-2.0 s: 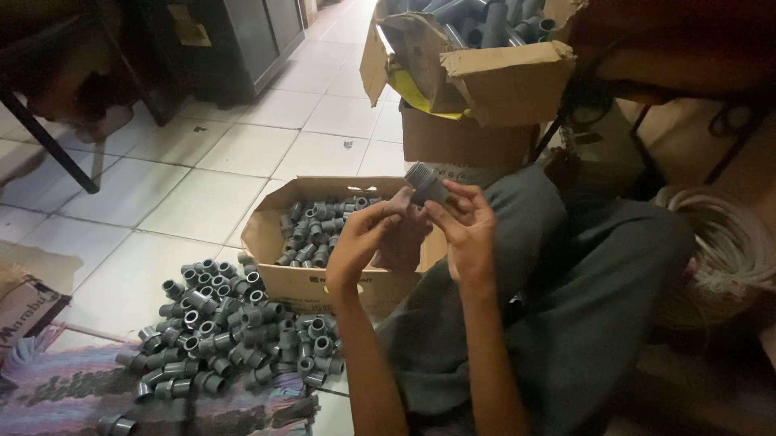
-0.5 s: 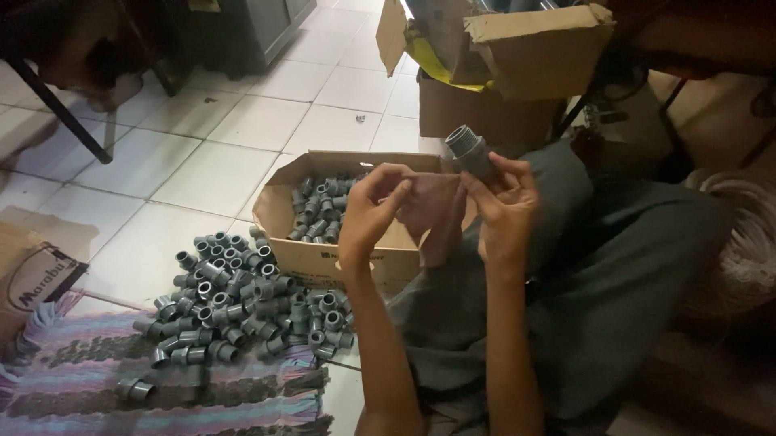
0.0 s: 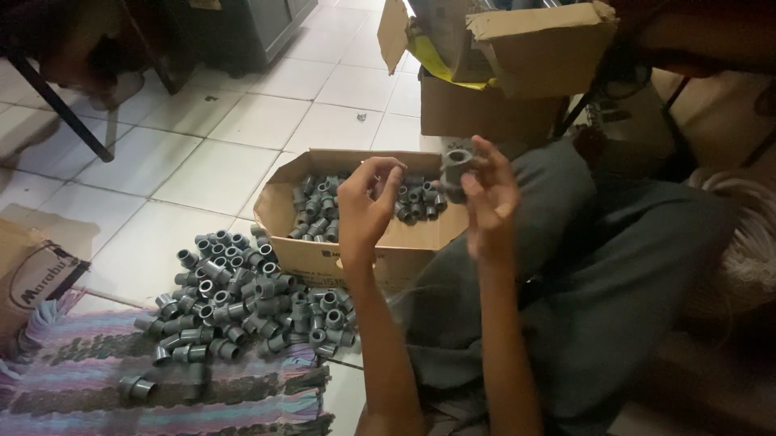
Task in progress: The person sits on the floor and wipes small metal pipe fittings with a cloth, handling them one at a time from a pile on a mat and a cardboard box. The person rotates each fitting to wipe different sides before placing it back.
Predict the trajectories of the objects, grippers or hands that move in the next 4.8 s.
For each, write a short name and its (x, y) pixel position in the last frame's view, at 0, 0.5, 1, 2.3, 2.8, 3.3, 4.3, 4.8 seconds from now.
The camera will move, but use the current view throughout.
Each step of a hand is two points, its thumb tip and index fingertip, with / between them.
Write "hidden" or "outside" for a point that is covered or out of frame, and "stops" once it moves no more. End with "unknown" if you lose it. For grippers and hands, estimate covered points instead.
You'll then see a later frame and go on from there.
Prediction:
gray threaded pipe fitting: (457, 172) (415, 198) (429, 197) (445, 208) (431, 175) stops
pinkish-brown wiping cloth: (380, 189) (391, 234) (405, 217) (422, 224) (412, 199) (418, 197) (410, 199) (411, 200)
left hand: (397, 170)/(402, 163) (400, 179)/(407, 172) (414, 189)/(422, 181) (437, 216)/(435, 191) (421, 169)/(428, 157) (434, 176)/(436, 158) (419, 172)/(427, 158) (424, 174)/(431, 161)
right hand: (463, 176)/(474, 140) (410, 215)/(414, 180) (415, 216)/(421, 180) (444, 219)/(436, 194) (438, 193)/(442, 164) (448, 179)/(455, 163) (429, 194)/(445, 163) (431, 191)/(446, 170)

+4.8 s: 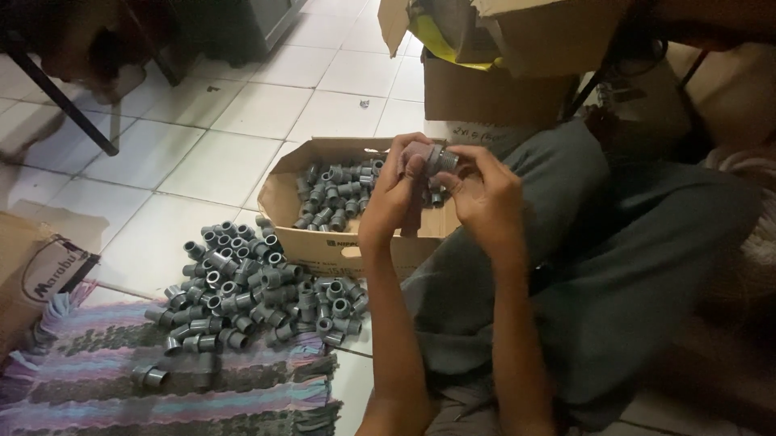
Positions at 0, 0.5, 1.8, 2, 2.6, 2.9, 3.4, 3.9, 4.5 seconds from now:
left hand: (426, 157)/(433, 144) (436, 163)/(438, 145) (435, 160)/(437, 144) (429, 156)/(431, 141) (440, 167)/(446, 151) (440, 167)/(446, 146) (441, 167)/(447, 148) (436, 163)/(442, 143) (436, 161)/(442, 145)
right hand: (434, 175)/(449, 154) (448, 163)/(452, 173) (450, 164)/(450, 176) (433, 180)/(447, 147) (460, 161)/(459, 180) (450, 162)/(460, 164) (459, 157)/(459, 187) (438, 182)/(464, 140) (455, 159)/(456, 182)

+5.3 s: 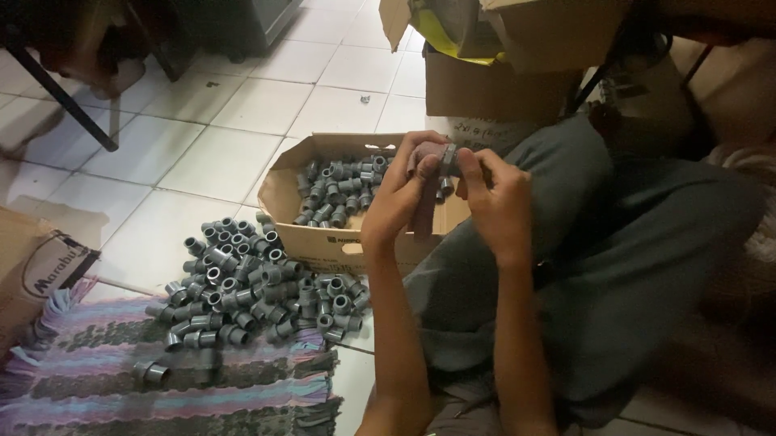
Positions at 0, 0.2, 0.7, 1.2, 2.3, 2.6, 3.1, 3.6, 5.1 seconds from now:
gray threaded pipe fitting: (449, 160) (447, 155) (475, 152) (461, 171) (467, 160) (464, 162) (465, 150) (457, 149) (438, 159)
pinkish-brown wiping cloth: (427, 187) (423, 185) (429, 188) (429, 188) (444, 194) (438, 196) (441, 182) (431, 185) (419, 184)
left hand: (441, 157)/(447, 140) (435, 157)/(440, 138) (434, 153)/(447, 138) (419, 149)/(439, 136) (414, 134)/(463, 137) (447, 162)/(462, 138) (451, 160)/(450, 119) (442, 153)/(451, 127) (426, 140)/(431, 144)
right hand: (463, 151)/(457, 180) (441, 175)/(457, 148) (494, 147)/(492, 136) (444, 181)/(456, 151) (456, 171)/(472, 147) (454, 178)/(468, 153) (456, 168)/(475, 143) (472, 159)/(481, 131) (451, 164)/(456, 163)

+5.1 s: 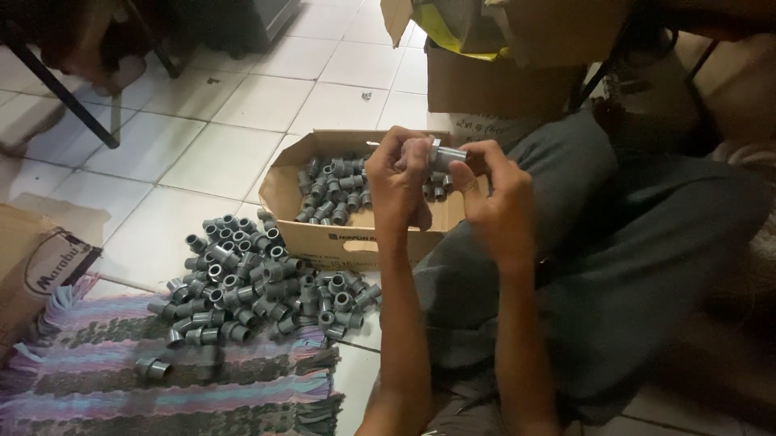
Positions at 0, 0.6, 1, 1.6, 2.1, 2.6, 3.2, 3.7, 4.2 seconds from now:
gray threaded pipe fitting: (439, 156) (438, 157) (437, 160) (433, 158) (434, 160) (436, 160) (436, 162) (473, 157) (461, 158)
left hand: (427, 137)/(432, 141) (428, 142)/(430, 146) (427, 143)/(433, 150) (418, 143)/(423, 148) (414, 138)/(427, 149) (419, 140)/(429, 151) (421, 142)/(433, 152) (391, 139)/(412, 146) (411, 140)/(433, 144)
right hand: (452, 162)/(457, 160) (451, 163)/(455, 157) (453, 161)/(455, 166) (425, 177)/(443, 144) (428, 177)/(443, 149) (437, 177)/(453, 152) (449, 157)/(457, 181) (502, 143)/(486, 155) (463, 157)/(457, 122)

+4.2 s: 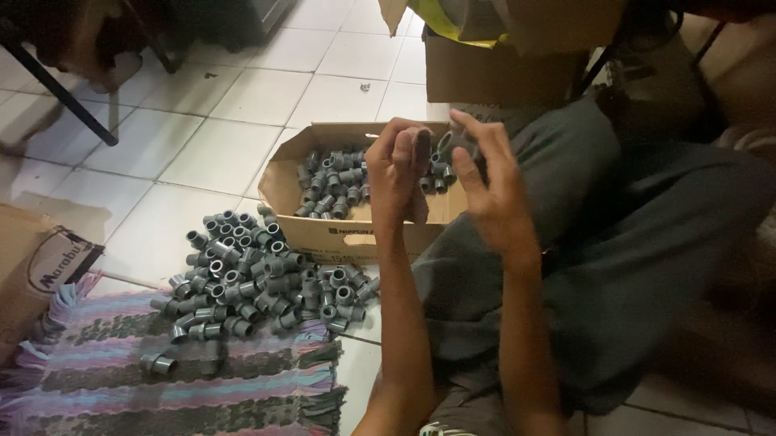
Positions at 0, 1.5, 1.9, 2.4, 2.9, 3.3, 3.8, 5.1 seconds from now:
gray threaded pipe fitting: (458, 148) (452, 138) (451, 147) (445, 148) (450, 143) (445, 149) stops
pinkish-brown wiping cloth: (418, 170) (430, 162) (434, 167) (431, 170) (433, 167) (432, 170) (433, 171) (430, 176)
left hand: (407, 131)/(431, 134) (431, 128)/(440, 125) (425, 130)/(437, 144) (416, 127)/(436, 137) (419, 125)/(440, 132) (413, 125)/(436, 140) stops
right hand: (460, 146)/(454, 110) (451, 156)/(464, 137) (456, 144)/(460, 143) (453, 153)/(452, 153) (455, 149)/(458, 134) (459, 143)/(456, 160) (452, 150)/(457, 151) (450, 151)/(456, 162)

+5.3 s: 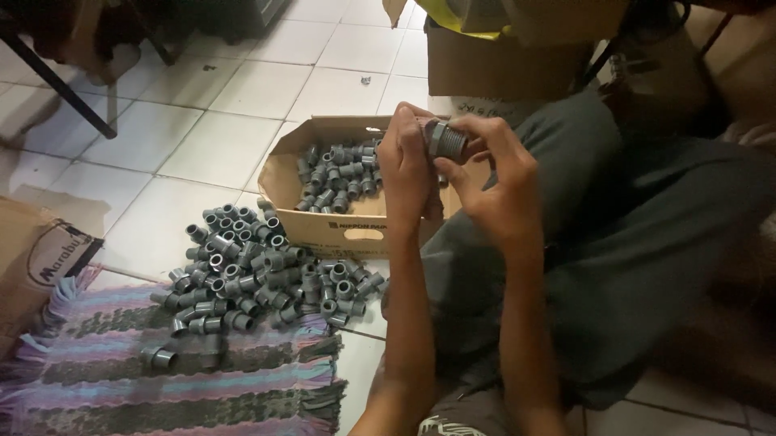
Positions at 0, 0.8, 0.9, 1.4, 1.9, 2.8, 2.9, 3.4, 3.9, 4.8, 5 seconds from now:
gray threaded pipe fitting: (441, 139) (493, 120) (516, 114) (493, 124) (500, 126) (472, 148) (470, 153) (459, 160) (449, 157) (454, 158) (456, 160)
pinkish-brown wiping cloth: (430, 171) (450, 155) (434, 154) (428, 172) (429, 174) (446, 209) (436, 213) (436, 217) (432, 222) stops
left hand: (404, 113)/(436, 127) (453, 134)/(446, 114) (416, 119)/(427, 114) (430, 119)/(436, 119) (452, 139)/(462, 138) (469, 166)/(473, 130) (465, 171)/(468, 132) (461, 163)/(467, 125) (440, 168)/(463, 123) (455, 166)/(479, 129) (456, 166)/(481, 130)
right hand: (433, 162)/(454, 124) (503, 125)/(512, 108) (537, 120)/(537, 106) (520, 121)/(508, 106) (521, 124)/(527, 92) (491, 137)/(492, 130) (484, 141)/(487, 144) (468, 170)/(471, 161) (461, 167)/(462, 162) (462, 163)/(468, 152) (460, 172)/(469, 156)

